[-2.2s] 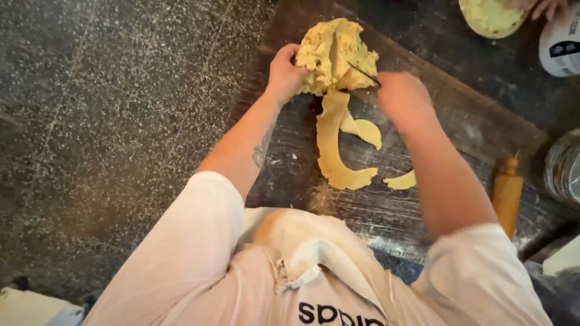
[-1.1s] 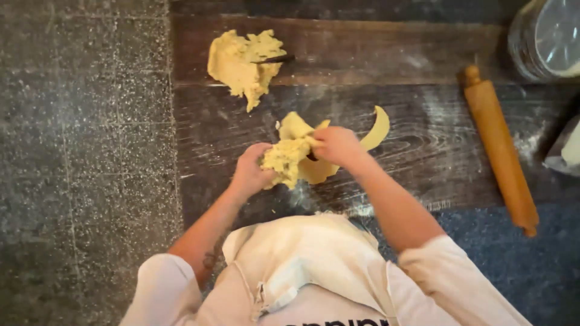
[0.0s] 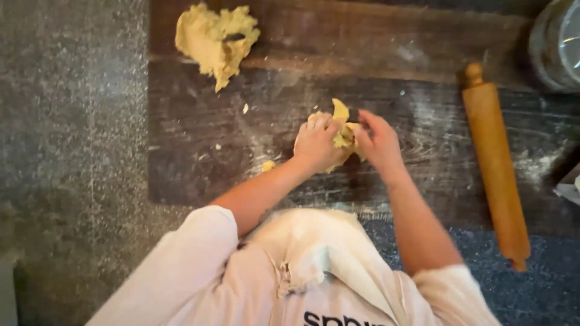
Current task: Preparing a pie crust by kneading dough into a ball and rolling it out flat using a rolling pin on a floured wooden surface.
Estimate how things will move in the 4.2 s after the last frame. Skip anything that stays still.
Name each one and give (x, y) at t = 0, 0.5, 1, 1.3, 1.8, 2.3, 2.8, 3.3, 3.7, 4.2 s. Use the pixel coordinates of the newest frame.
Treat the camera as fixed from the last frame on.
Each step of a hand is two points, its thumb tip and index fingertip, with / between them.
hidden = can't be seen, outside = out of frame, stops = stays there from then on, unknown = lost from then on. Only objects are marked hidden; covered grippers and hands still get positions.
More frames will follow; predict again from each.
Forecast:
kneaded piece of yellow dough: (333, 140) (342, 140) (307, 137) (307, 137) (307, 137) (307, 137) (329, 137) (330, 134) (327, 128) (324, 139)
tiny white crumb: (246, 109) (246, 109) (245, 108) (234, 123) (215, 149) hidden hidden hidden hidden hidden
left hand: (347, 151)/(341, 123) (362, 135)/(357, 107) (240, 112)/(243, 104) (236, 109)/(240, 112) (210, 148)/(212, 145) (259, 150)/(260, 146) (72, 78)/(50, 71) (304, 155)/(289, 122) (320, 132)/(314, 114) (331, 111)/(336, 102)
right hand: (359, 130)/(360, 113) (391, 140)/(394, 131) (339, 128)/(337, 120) (330, 131)/(329, 124) (284, 163)/(280, 154) (288, 158)/(287, 149) (334, 154)/(328, 146) (344, 128)/(362, 115) (339, 118)/(347, 100) (346, 120)/(346, 110)

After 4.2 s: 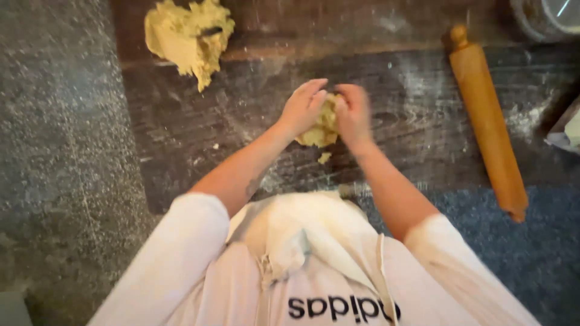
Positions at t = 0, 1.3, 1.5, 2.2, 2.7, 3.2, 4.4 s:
kneaded piece of yellow dough: (322, 122) (335, 172) (332, 155) (327, 146) (323, 165) (326, 156) (327, 159)
left hand: (323, 92)/(326, 82) (339, 159)/(329, 126) (334, 160)/(329, 128) (331, 131)/(325, 109) (320, 173)/(322, 140) (329, 158)/(330, 128) (325, 176)/(330, 132)
right hand: (339, 99)/(338, 89) (311, 159)/(312, 138) (317, 157)/(315, 137) (318, 130)/(323, 125) (314, 168)/(319, 152) (308, 148)/(321, 129) (311, 152)/(327, 129)

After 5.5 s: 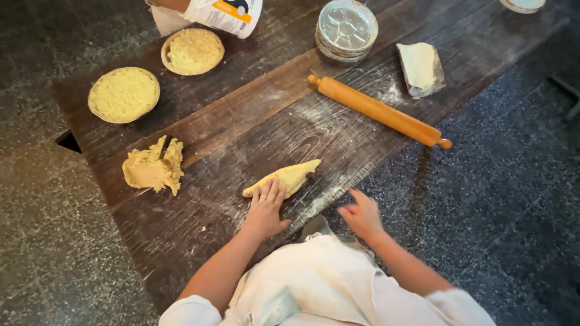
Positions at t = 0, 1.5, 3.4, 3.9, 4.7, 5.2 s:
left hand: (290, 225)/(283, 188) (289, 220)/(286, 187) (290, 215)/(287, 185) (287, 216)/(285, 186) (285, 216)/(283, 186) (299, 199)/(301, 168)

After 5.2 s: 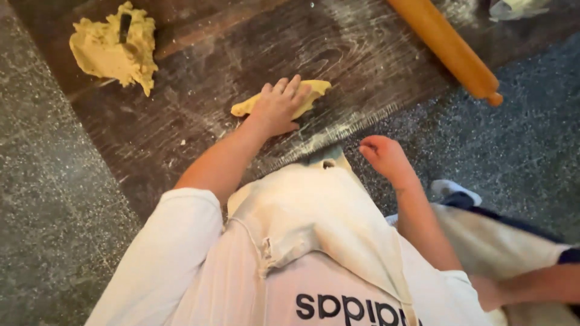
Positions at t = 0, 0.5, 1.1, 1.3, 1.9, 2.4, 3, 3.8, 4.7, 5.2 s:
kneaded piece of yellow dough: (284, 98) (285, 87) (296, 69) (301, 60) (310, 49) (303, 51) (294, 67) (287, 81) (195, 161) (207, 168)
left hand: (295, 130)/(307, 91) (305, 104)/(307, 68) (304, 63)/(288, 30) (324, 95)/(320, 65) (338, 44)/(332, 18) (279, 43)/(270, 22) (296, 56)/(290, 42) (283, 39)/(276, 44) (231, 185)/(200, 169) (208, 157)/(177, 145)
right hand: (363, 149)/(362, 144) (347, 94)/(343, 96) (269, 74)/(262, 62) (275, 90)/(268, 74) (291, 45)/(285, 20) (296, 47)/(310, 27) (292, 52)/(289, 40) (269, 62)/(272, 62) (228, 184)/(207, 166) (188, 165)/(176, 149)

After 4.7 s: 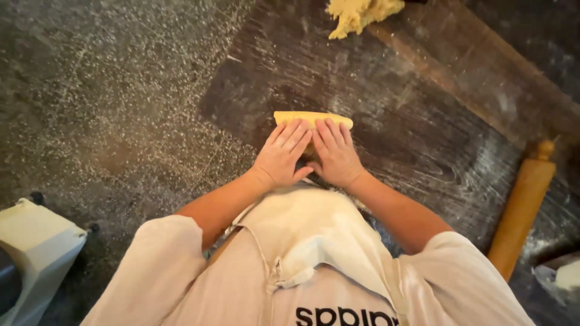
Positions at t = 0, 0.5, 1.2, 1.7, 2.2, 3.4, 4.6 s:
kneaded piece of yellow dough: (313, 120) (308, 133) (315, 121) (329, 114) (332, 160) (475, 301) (405, 235)
left hand: (315, 168)/(312, 132) (320, 128)/(313, 92) (310, 136)/(320, 121) (328, 147)/(330, 108) (331, 154)/(331, 123) (471, 285)/(502, 275) (411, 213)/(418, 198)
right hand: (306, 160)/(312, 132) (301, 114)/(307, 92) (321, 134)/(319, 115) (327, 138)/(341, 106) (353, 157)/(361, 137) outside (480, 171)/(475, 170)

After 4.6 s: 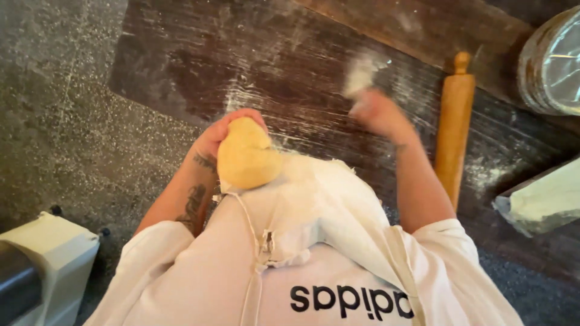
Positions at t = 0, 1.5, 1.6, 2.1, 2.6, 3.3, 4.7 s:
kneaded piece of yellow dough: (247, 156) (314, 96) (307, 108) (323, 93) (331, 103) (325, 104) (323, 88)
open bag of flour: (544, 199) (544, 199) (544, 199) (544, 199) (544, 199) (550, 189) (521, 153)
left hand: (232, 127)/(267, 121) (334, 91)/(344, 73) (331, 100)/(340, 82) (330, 134)/(349, 110) (337, 105)/(350, 76) (329, 114)/(343, 82) (333, 104)/(344, 71)
right hand: (369, 98)/(368, 99) (317, 95)/(323, 79) (311, 102)/(319, 86) (271, 123)/(274, 103) (331, 107)/(336, 98) (494, 189)/(490, 194) (542, 160)/(539, 174)

